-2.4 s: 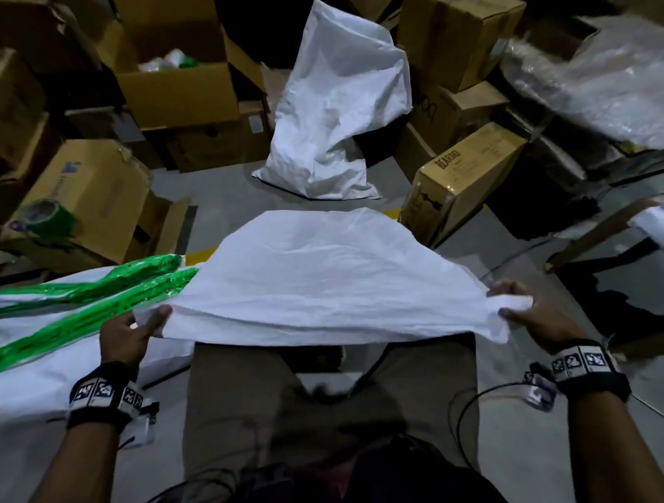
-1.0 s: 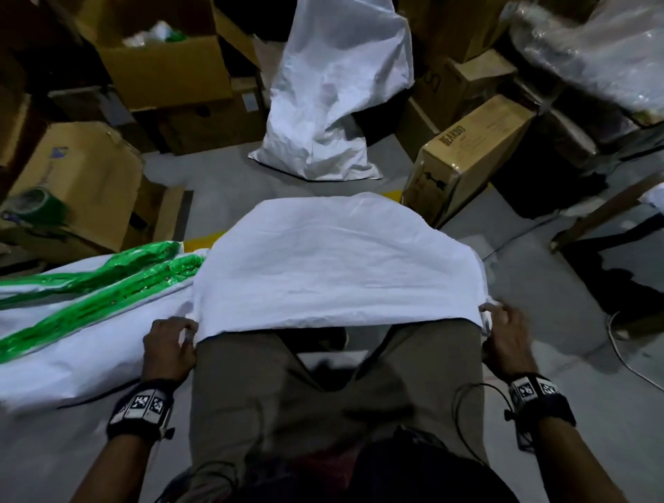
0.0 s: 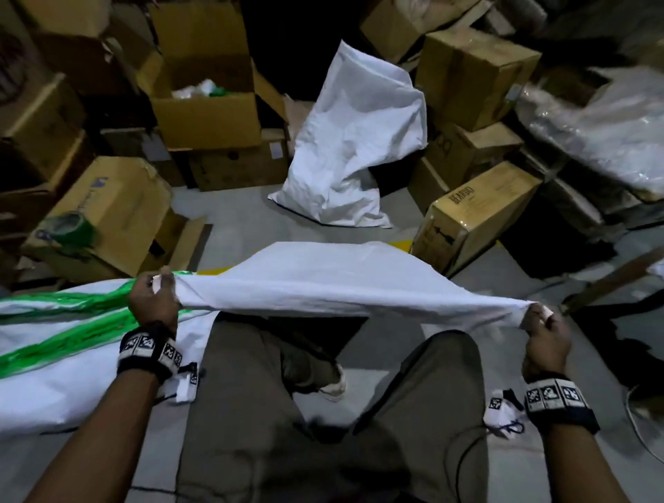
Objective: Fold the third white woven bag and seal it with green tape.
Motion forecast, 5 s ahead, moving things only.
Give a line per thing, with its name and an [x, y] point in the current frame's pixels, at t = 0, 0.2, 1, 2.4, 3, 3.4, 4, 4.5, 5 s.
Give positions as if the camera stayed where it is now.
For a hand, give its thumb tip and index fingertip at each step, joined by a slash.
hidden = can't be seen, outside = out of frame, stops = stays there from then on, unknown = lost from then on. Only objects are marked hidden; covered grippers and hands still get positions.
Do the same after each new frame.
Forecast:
plain white woven bag with rolled top: [337, 282] [337, 307] [344, 306] [345, 303] [332, 300] [338, 299] [335, 303] [331, 301] [337, 301]
left hand: [166, 271]/[167, 281] [187, 303]/[177, 309] [214, 347]/[214, 340] [268, 333]/[257, 332] [241, 295]/[217, 324] [238, 296]/[218, 323] [199, 323]/[202, 317] [191, 310]/[176, 328] [204, 312]/[198, 307]
right hand: [529, 306]/[522, 304] [502, 327]/[505, 332] [357, 354]/[355, 313] [470, 345]/[467, 343] [453, 315]/[460, 337] [453, 322]/[464, 333] [458, 324]/[465, 334] stops

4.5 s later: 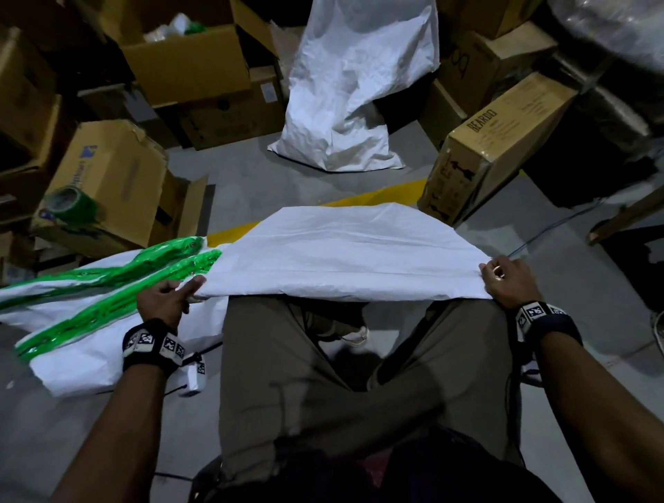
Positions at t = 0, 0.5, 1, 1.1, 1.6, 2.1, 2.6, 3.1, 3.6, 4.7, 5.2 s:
plain white woven bag with rolled top: [344, 255] [351, 254] [350, 255] [350, 256] [355, 242] [356, 246] [345, 255] [341, 269] [340, 267] [354, 267] [363, 269]
left hand: [203, 277]/[191, 296] [217, 278]/[209, 274] [327, 302]/[334, 286] [328, 305]/[332, 297] [331, 273]/[335, 266] [324, 268]/[327, 261] [311, 258]/[307, 250] [278, 267]/[272, 275] [283, 266]/[282, 271] [219, 260]/[215, 265] [216, 264]/[214, 271]
right hand: [483, 264]/[490, 277] [486, 267]/[489, 276] [485, 269]/[488, 274] [486, 269]/[486, 271] [363, 298]/[365, 261] [386, 264]/[387, 274] [379, 252]/[388, 264] [470, 272]/[473, 266] [505, 243]/[501, 245] [508, 295]/[498, 287] [523, 295]/[514, 288]

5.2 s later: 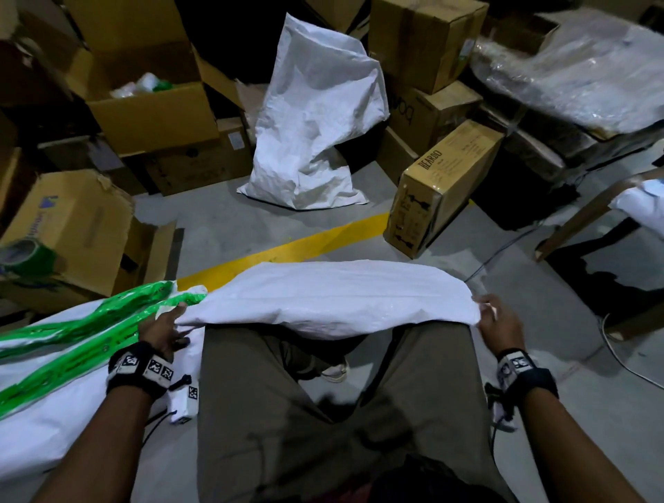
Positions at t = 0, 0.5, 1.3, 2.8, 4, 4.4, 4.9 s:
plain white woven bag with rolled top: [337, 298] [332, 297] [331, 294] [315, 299] [292, 175] [285, 231] [287, 225]
left hand: [189, 305]/[188, 312] [182, 313]/[177, 311] [190, 293]/[172, 305] [266, 299]/[249, 309] [221, 141]/[218, 139] [233, 260]/[235, 248] [236, 255]/[237, 249]
right hand: [483, 309]/[475, 303] [472, 312]/[470, 306] [349, 335]/[334, 322] [378, 303]/[395, 284] [368, 128]/[351, 111] [367, 241]/[346, 219] [354, 243]/[341, 229]

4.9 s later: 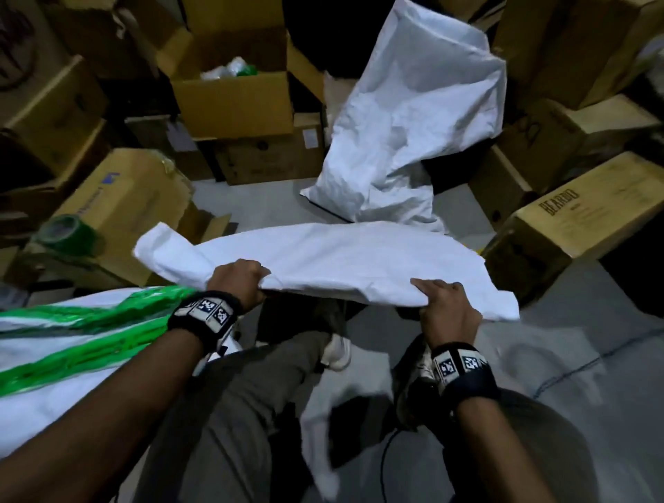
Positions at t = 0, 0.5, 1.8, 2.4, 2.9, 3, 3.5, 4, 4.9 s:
plain white woven bag with rolled top: [337, 264] [343, 280] [350, 277] [351, 268] [356, 264] [358, 266] [360, 267] [345, 265] [330, 281]
left hand: [265, 291]/[268, 282] [278, 369]/[278, 346] [295, 298]/[286, 309] [274, 320]/[288, 286] [231, 299]/[241, 285] [235, 304]/[245, 289] [258, 296]/[260, 272] [327, 282]/[322, 285] [339, 339]/[331, 298]
right hand: [425, 311]/[411, 284] [439, 338]/[423, 327] [428, 308]/[430, 309] [433, 284]/[431, 283] [456, 288]/[452, 285] [446, 280]/[436, 287] [386, 303]/[386, 303] [341, 290]/[354, 310] [358, 315]/[353, 296]

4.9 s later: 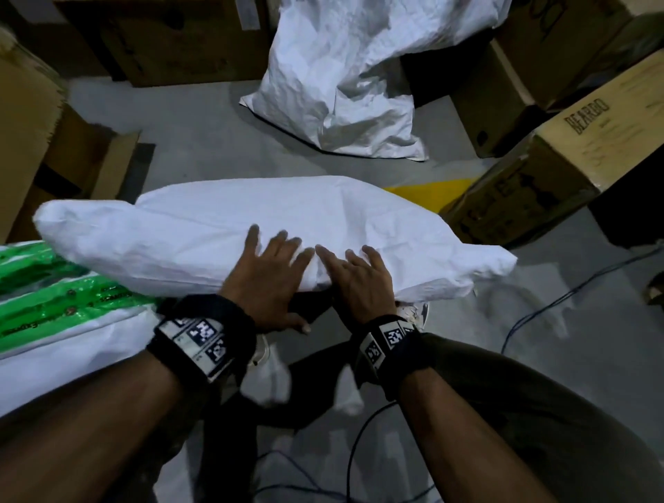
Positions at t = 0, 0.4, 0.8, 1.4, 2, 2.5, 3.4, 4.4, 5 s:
plain white woven bag with rolled top: [290, 233] [269, 228] [264, 239] [268, 230] [283, 239] [291, 249] [283, 251] [288, 248] [279, 260]
left hand: [307, 316]/[292, 256] [264, 273]/[273, 261] [269, 274]/[268, 256] [262, 260]/[271, 240] [227, 281]/[238, 242] [152, 249]/[162, 237] [280, 272]/[280, 274] [266, 254]/[247, 270] [270, 281]/[255, 290]
right hand: [332, 280]/[324, 252] [387, 302]/[376, 253] [399, 302]/[395, 265] [447, 283]/[430, 257] [362, 296]/[349, 286] [368, 298]/[358, 283] [330, 289]/[357, 278] [435, 278]/[445, 291] [334, 344]/[331, 304]

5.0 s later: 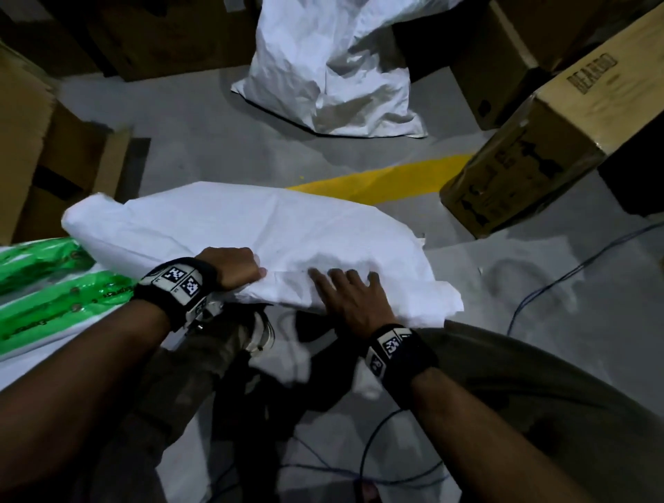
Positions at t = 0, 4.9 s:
plain white woven bag with rolled top: [272, 246] [317, 253]
left hand: [264, 267]/[250, 277] [166, 262]/[166, 274]
right hand: [330, 327]/[327, 287] [289, 309]/[272, 277]

